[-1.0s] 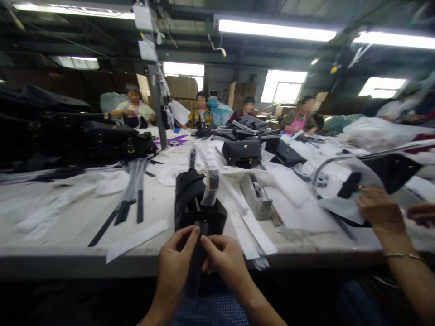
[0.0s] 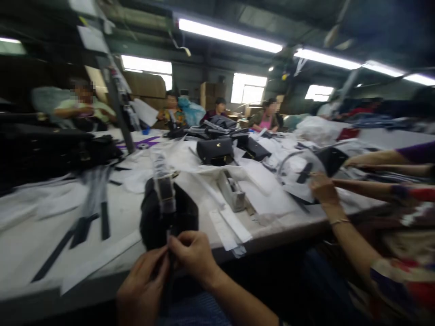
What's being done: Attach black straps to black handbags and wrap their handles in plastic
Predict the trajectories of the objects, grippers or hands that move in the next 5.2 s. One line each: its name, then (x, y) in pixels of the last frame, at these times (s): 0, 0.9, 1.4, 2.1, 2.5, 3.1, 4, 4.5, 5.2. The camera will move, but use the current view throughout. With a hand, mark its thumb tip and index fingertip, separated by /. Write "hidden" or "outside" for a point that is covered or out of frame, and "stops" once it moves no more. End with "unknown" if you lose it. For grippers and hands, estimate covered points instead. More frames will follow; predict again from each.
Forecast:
black handbag with plastic-wrapped handle: (169, 213) (161, 206) (163, 211) (162, 216) (160, 220) (161, 220) (158, 211) (158, 216) (153, 214)
clear plastic strap sleeve: (167, 276) (157, 281) (164, 245) (162, 256) (162, 257) (163, 255) (163, 252) (164, 254) (157, 253)
left hand: (132, 259)/(138, 256) (130, 266)/(137, 267) (138, 265)/(140, 261) (139, 270)/(136, 271) (136, 271)/(134, 272) (138, 271)/(134, 269) (134, 276)/(141, 289) (138, 277)/(146, 293) (134, 277)/(144, 289)
right hand: (139, 245)/(143, 262) (139, 247)/(139, 270) (138, 246)/(139, 267) unknown

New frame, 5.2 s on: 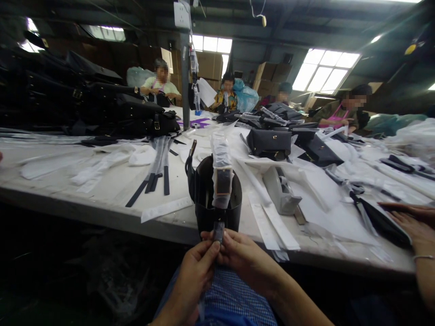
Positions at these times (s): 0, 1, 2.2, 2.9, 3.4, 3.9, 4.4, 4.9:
black handbag with plastic-wrapped handle: (217, 197) (220, 200) (224, 199) (222, 199) (231, 175) (213, 177) (222, 175) (224, 175)
clear plastic strap sleeve: (217, 235) (225, 231) (229, 238) (233, 230) hidden hidden hidden hidden
left hand: (194, 246)/(196, 259) (199, 243)/(201, 251) (201, 250)/(203, 261) (200, 245)/(207, 253) (166, 208)/(164, 191) (180, 213)/(185, 221) (155, 204)/(157, 202) (151, 191)/(151, 195)
right hand: (197, 244)/(184, 244) (230, 157)/(207, 169) (196, 236)/(203, 247) (202, 110)/(200, 129) (214, 61)/(215, 73) (220, 186)/(219, 195) (184, 200)/(183, 211) (187, 198)/(186, 209)

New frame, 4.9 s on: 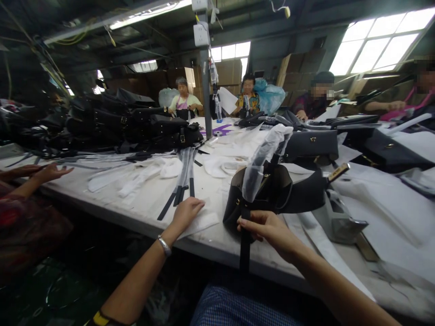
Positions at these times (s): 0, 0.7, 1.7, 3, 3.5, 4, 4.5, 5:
black handbag with plastic-wrapped handle: (262, 195) (258, 196) (246, 194) (265, 195) (259, 194) (260, 193) (263, 193) (264, 203)
clear plastic strap sleeve: (198, 220) (206, 263) (205, 283) (232, 224) (231, 217) (233, 219) (230, 235) (227, 225)
left hand: (177, 207)/(177, 210) (188, 258)/(182, 262) (188, 275)/(190, 282) (208, 220)/(208, 219) (202, 222)/(204, 217) (202, 240)/(213, 235) (206, 225)/(208, 228) (205, 224)/(201, 224)
right hand: (216, 222)/(215, 233) (211, 220)/(207, 222) (205, 217)/(203, 215) (216, 210)/(214, 226) (211, 206)/(209, 223) (204, 213)/(208, 232) (205, 211)/(209, 228) (358, 211)/(339, 220)

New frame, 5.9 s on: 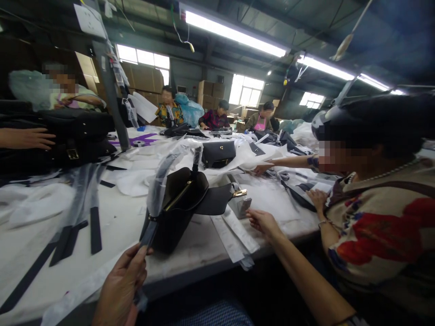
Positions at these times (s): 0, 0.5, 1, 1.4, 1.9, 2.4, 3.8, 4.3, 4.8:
black handbag with plastic-wrapped handle: (177, 208) (179, 203) (171, 197) (170, 196) (169, 195) (169, 195) hidden (209, 118) hidden
clear plastic strap sleeve: (146, 240) (154, 237) (147, 241) (149, 237) (152, 234) (153, 231) hidden hidden hidden
left hand: (120, 253)/(117, 252) (122, 251)/(120, 249) (115, 254)/(119, 253) (118, 253)/(121, 266) (121, 253)/(126, 267) (117, 253)/(126, 255) unknown
right hand: (222, 212)/(221, 218) (155, 248)/(150, 260) (119, 245)/(123, 257) (121, 246)/(120, 255) (117, 247)/(113, 252) (93, 264)/(103, 256) unknown

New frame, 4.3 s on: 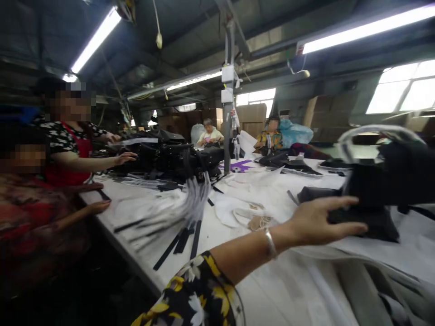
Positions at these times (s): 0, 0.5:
left hand: (337, 227)/(323, 198) (169, 239)/(169, 230)

